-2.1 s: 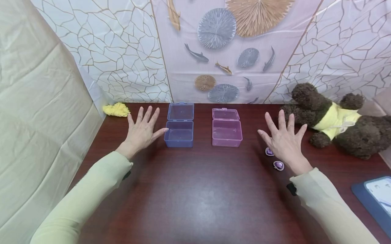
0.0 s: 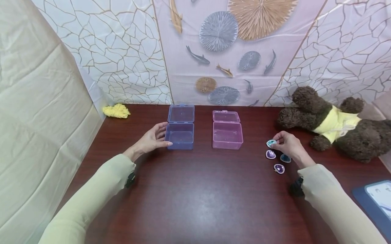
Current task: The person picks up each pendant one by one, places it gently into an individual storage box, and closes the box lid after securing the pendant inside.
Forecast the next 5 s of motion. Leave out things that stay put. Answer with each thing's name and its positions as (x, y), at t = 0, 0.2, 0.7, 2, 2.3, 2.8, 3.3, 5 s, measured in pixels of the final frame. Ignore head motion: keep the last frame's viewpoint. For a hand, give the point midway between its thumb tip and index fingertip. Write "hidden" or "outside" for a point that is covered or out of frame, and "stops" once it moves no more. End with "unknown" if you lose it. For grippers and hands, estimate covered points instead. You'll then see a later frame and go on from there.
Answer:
teal heart pendant: (271, 143) (272, 142) (236, 109) (169, 139) (171, 144) stops
right hand: (275, 143) (276, 140) (240, 110) (176, 137) (175, 140) (176, 141) (176, 128) (291, 155)

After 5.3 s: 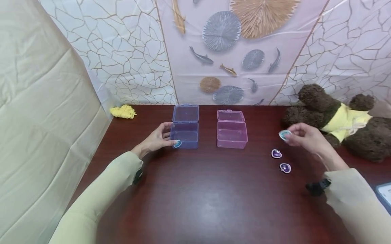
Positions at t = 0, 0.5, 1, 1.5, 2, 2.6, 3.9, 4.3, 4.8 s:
teal heart pendant: (285, 136) (197, 121) (179, 128) (177, 132) (177, 134) stops
left hand: (179, 133) (179, 133) (179, 133) (179, 133) (179, 133) (179, 133) (183, 123) (222, 134) (226, 132)
right hand: (283, 131) (203, 120) (185, 127) (183, 131) (183, 133) (184, 134) (220, 115) (269, 132) (282, 150)

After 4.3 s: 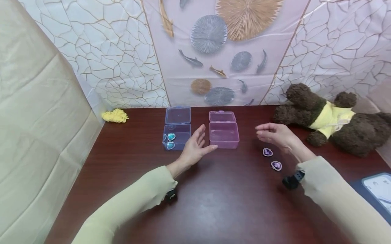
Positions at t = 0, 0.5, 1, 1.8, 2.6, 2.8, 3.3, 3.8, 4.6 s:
purple heart pendant: (268, 152) (268, 152) (267, 152) (234, 127) (214, 140) (214, 141) (215, 142) (218, 143) (218, 143)
left hand: (213, 135) (217, 132) (219, 132) stops
right hand: (258, 131) (272, 148) (271, 152) (240, 126) (219, 139) (218, 140) (221, 138) (261, 141) (278, 165)

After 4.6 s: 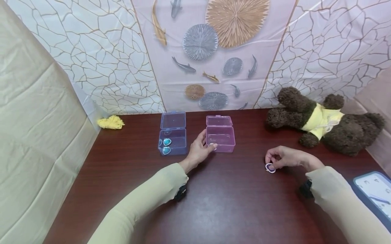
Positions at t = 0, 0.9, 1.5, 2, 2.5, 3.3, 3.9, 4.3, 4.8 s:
purple heart pendant: (270, 167) (220, 132) (210, 137) stops
right hand: (272, 167) (225, 130) (216, 135) (217, 135) (217, 136) (238, 118) (234, 118) (237, 122) (237, 131)

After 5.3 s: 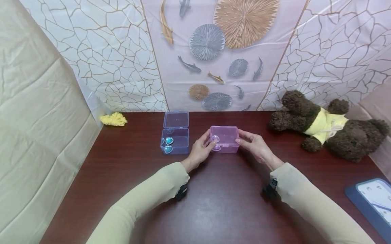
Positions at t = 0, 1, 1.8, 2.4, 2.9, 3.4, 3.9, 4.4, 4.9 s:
left hand: (217, 134) (186, 122) (166, 139) (169, 138) unknown
right hand: (240, 135) (239, 121) (195, 115) (193, 116) (191, 113) (190, 119) (192, 129) (193, 134) unknown

